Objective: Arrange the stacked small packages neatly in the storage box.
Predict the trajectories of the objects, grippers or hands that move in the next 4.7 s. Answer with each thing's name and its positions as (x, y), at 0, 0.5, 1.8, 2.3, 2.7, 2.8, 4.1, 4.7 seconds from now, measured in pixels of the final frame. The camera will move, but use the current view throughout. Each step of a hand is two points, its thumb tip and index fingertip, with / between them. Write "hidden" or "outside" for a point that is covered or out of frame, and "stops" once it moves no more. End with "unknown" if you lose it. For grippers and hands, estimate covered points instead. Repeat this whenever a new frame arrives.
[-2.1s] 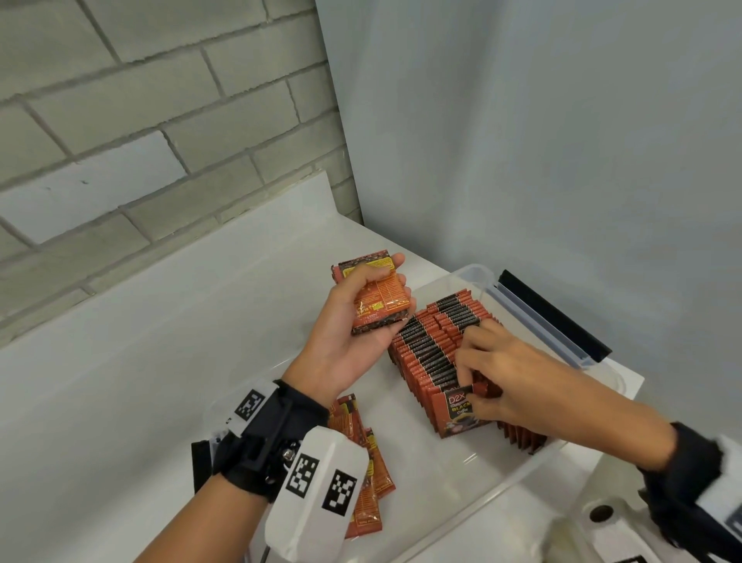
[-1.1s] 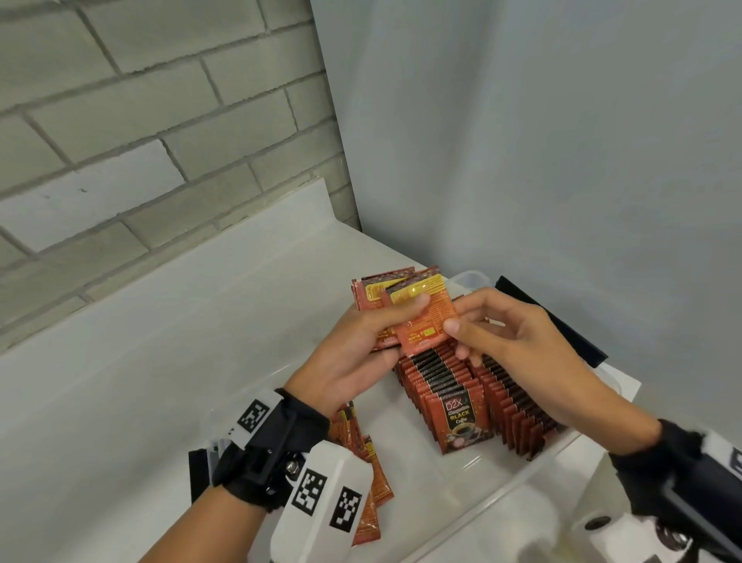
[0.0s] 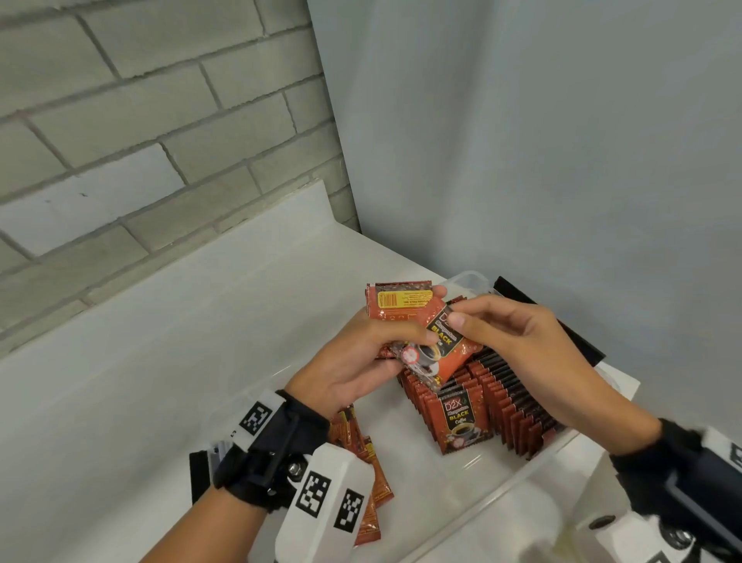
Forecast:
red coffee sachet: (439, 347) (431, 361) (452, 425) (449, 413) (457, 417) stops
red coffee sachet: (401, 304) (399, 302) (388, 311) (389, 313) (411, 318) (417, 321) (439, 293) (459, 459)
small stack of red coffee sachets: (397, 313) (396, 310) (383, 308) (385, 309) (396, 315) (394, 317) (383, 305) (379, 302)
left hand: (443, 338)/(454, 292) (439, 321)/(447, 285) (408, 283)/(423, 277) (408, 293)/(424, 280) (432, 312)/(439, 300) (438, 318)/(445, 300) (429, 310)/(437, 282) (393, 264)/(411, 267)
right hand: (455, 318)/(443, 316) (447, 333)/(443, 329) (473, 445)/(473, 436) (440, 424)/(447, 425) (443, 358)/(451, 366) (444, 345)/(446, 326) (472, 305)/(459, 283) (474, 450)/(465, 444)

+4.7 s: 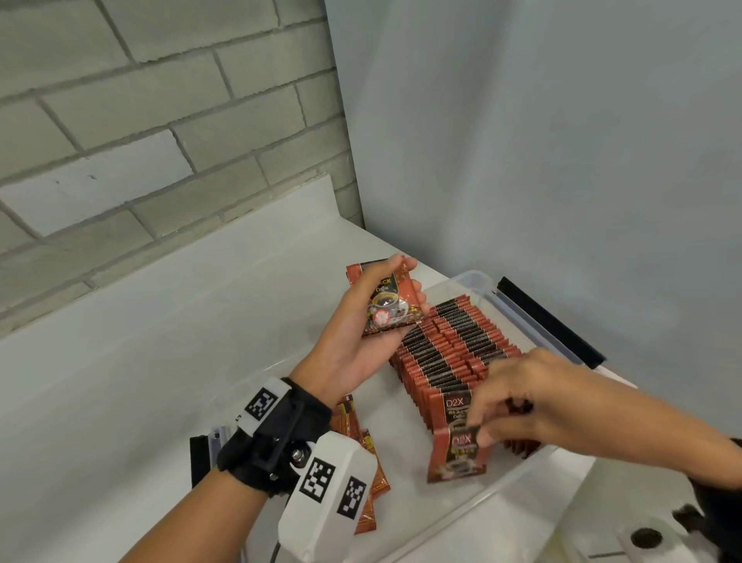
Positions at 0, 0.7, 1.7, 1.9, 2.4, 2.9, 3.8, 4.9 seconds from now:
red coffee sachet: (459, 453) (461, 416) (464, 431) (464, 431) (464, 431) hidden hidden hidden
red coffee sachet: (388, 298) (389, 300) (420, 303) (422, 310) (461, 315) (464, 438) (462, 428) (472, 426)
small stack of red coffee sachets: (385, 296) (386, 298) (393, 308) (392, 310) (404, 316) (401, 305) (413, 306) (471, 321)
left hand: (401, 259)/(418, 262) (403, 262)/(416, 262) (440, 312)/(448, 294) (444, 318)/(450, 298) (439, 301)/(449, 296) (417, 292)/(420, 288) (421, 292)/(427, 283) (435, 325)/(447, 311)
right hand: (473, 445)/(464, 439) (476, 444)/(479, 420) (443, 331)/(447, 312) (444, 326)/(449, 305) (464, 300)/(453, 268) (465, 431)/(474, 421) (458, 440)/(464, 395) (509, 299)/(481, 287)

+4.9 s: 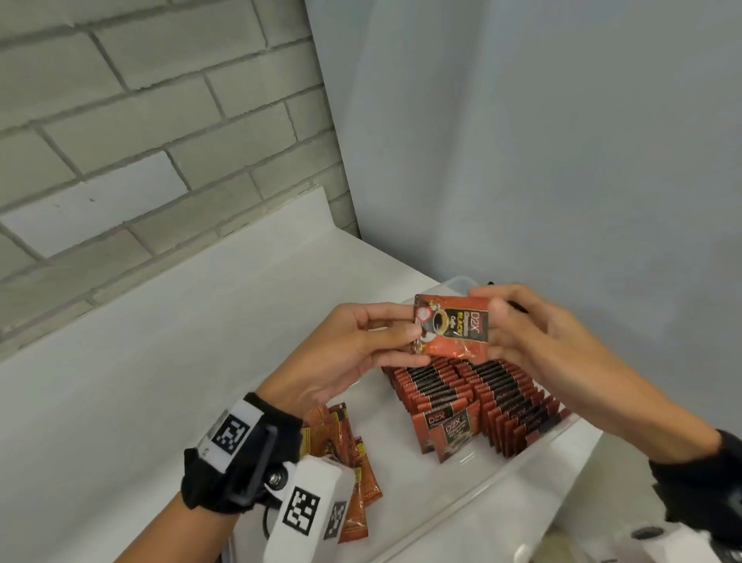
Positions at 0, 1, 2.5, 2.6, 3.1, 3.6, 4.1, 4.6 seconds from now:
small stack of red coffee sachets: (451, 327) (454, 438) (433, 434) (433, 435) (435, 444) (442, 441) (455, 445) (443, 444)
left hand: (417, 332)/(431, 318) (415, 364)/(407, 397) (407, 442)/(449, 410) (405, 437)/(447, 404) (409, 433)/(452, 400) (415, 440)/(452, 427) (421, 457)/(459, 417) (407, 430)/(419, 386)
right hand: (481, 306)/(461, 294) (471, 441)/(454, 432) (421, 424)/(429, 431) (419, 423)/(426, 428) (417, 425)/(433, 445) (429, 430)/(449, 458) (471, 425)/(459, 412) (436, 446)/(443, 461)

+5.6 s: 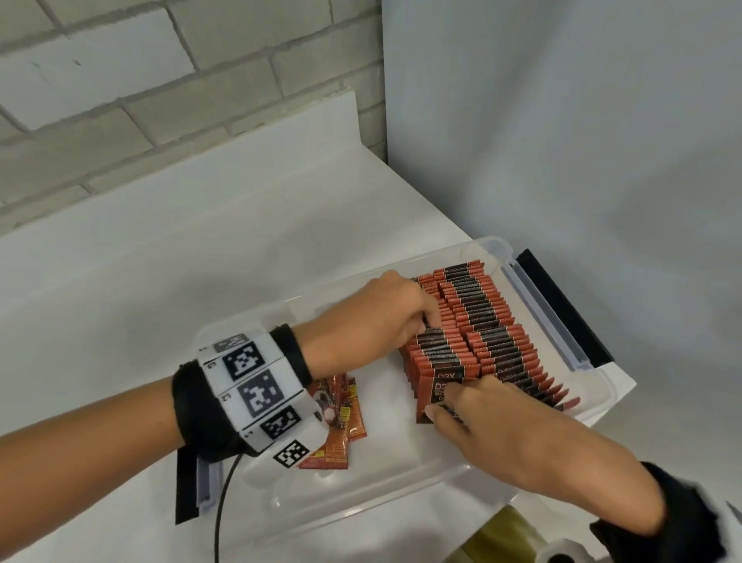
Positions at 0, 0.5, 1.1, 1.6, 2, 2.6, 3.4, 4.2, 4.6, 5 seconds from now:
bunch of red and orange coffee sachets: (332, 416) (332, 416) (332, 416) (332, 416) (332, 416) (332, 416) (332, 416) (306, 417) (316, 442) (311, 461)
left hand: (426, 318)/(443, 321) (411, 424)/(457, 390) (472, 441)/(497, 402) (474, 434)/(517, 403) (489, 440)/(520, 392) (407, 357)/(471, 350) (397, 413)/(430, 401) (294, 367)/(321, 365) (295, 393)/(314, 375) (294, 451)/(314, 404)
right hand: (421, 395)/(446, 412) (421, 405)/(431, 431) (536, 402)/(523, 395) (522, 407)/(543, 415) (518, 395)/(521, 399) (415, 434)/(433, 458) (419, 415)/(426, 427) (323, 421)/(316, 383) (309, 438)/(323, 348) (311, 485)/(313, 428)

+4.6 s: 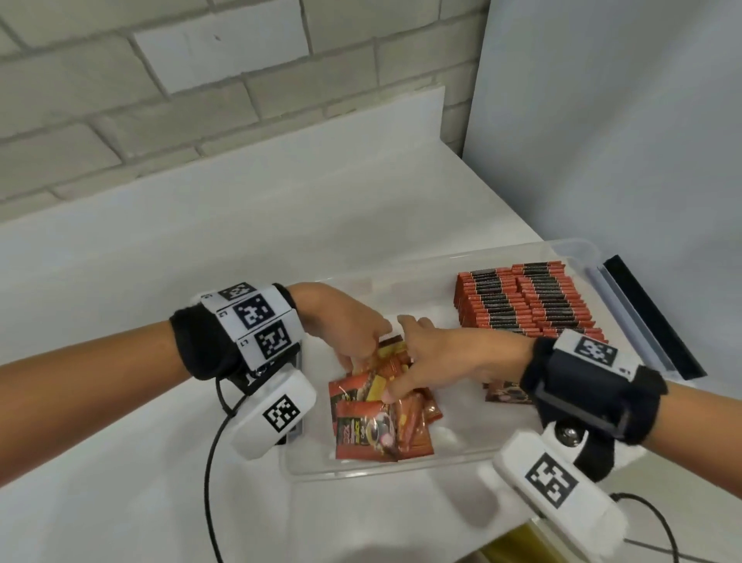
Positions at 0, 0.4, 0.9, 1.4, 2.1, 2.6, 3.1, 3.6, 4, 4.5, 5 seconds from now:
bunch of red and orange coffee sachets: (380, 406) (374, 422) (374, 430) (402, 287) (436, 247) (422, 187) (413, 179) (414, 180) (408, 181) (409, 182) (416, 186)
left hand: (369, 357)/(382, 346) (364, 408)/(379, 372) (369, 427)/(368, 397) (407, 271)/(396, 276) (431, 181)/(490, 230) (430, 187)/(439, 173) (421, 182)/(423, 155) (401, 171)/(411, 157) (400, 162)/(407, 154) (408, 175)/(410, 161) (414, 184)/(415, 170)
right hand: (378, 399)/(392, 323) (379, 441)/(378, 393) (361, 445)/(360, 423) (399, 299)/(395, 272) (438, 248)/(403, 227) (423, 193)/(439, 126) (447, 167)/(468, 165) (449, 162)/(452, 163) (435, 174)/(428, 176) (434, 170)/(425, 163) (445, 155)/(440, 152)

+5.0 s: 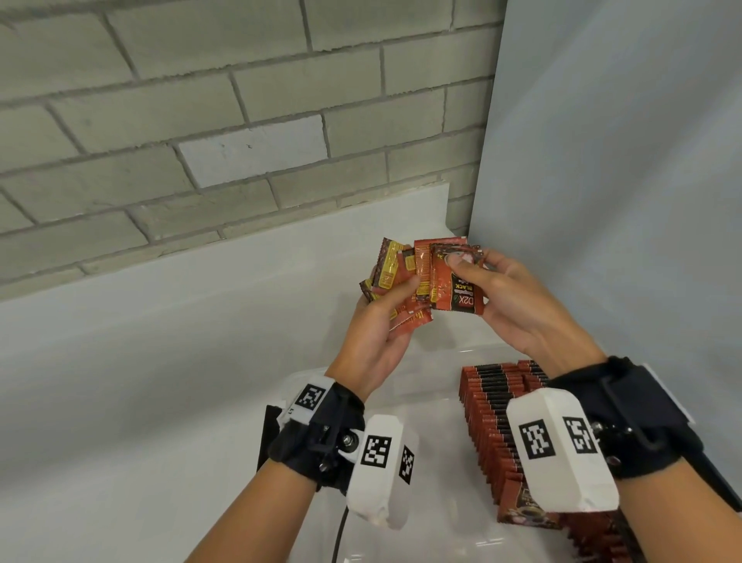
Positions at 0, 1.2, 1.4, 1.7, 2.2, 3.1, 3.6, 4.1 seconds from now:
bunch of red and orange coffee sachets: (420, 281) (428, 283) (426, 286) (420, 292) (419, 297) (502, 353) (524, 390) (521, 392)
left hand: (418, 280)/(419, 265) (403, 273)/(396, 241) (411, 277)/(403, 243) (394, 261)/(414, 255) (438, 300)/(455, 275) (532, 384)/(552, 358) (554, 364)/(580, 376) (546, 387)/(563, 393)
right hand: (447, 256)/(443, 250) (445, 263)/(433, 270) (443, 264)/(431, 268) (434, 268)/(421, 277) (425, 270)/(414, 271) (472, 453)/(441, 342) (488, 460)/(493, 324) (488, 449)/(484, 325)

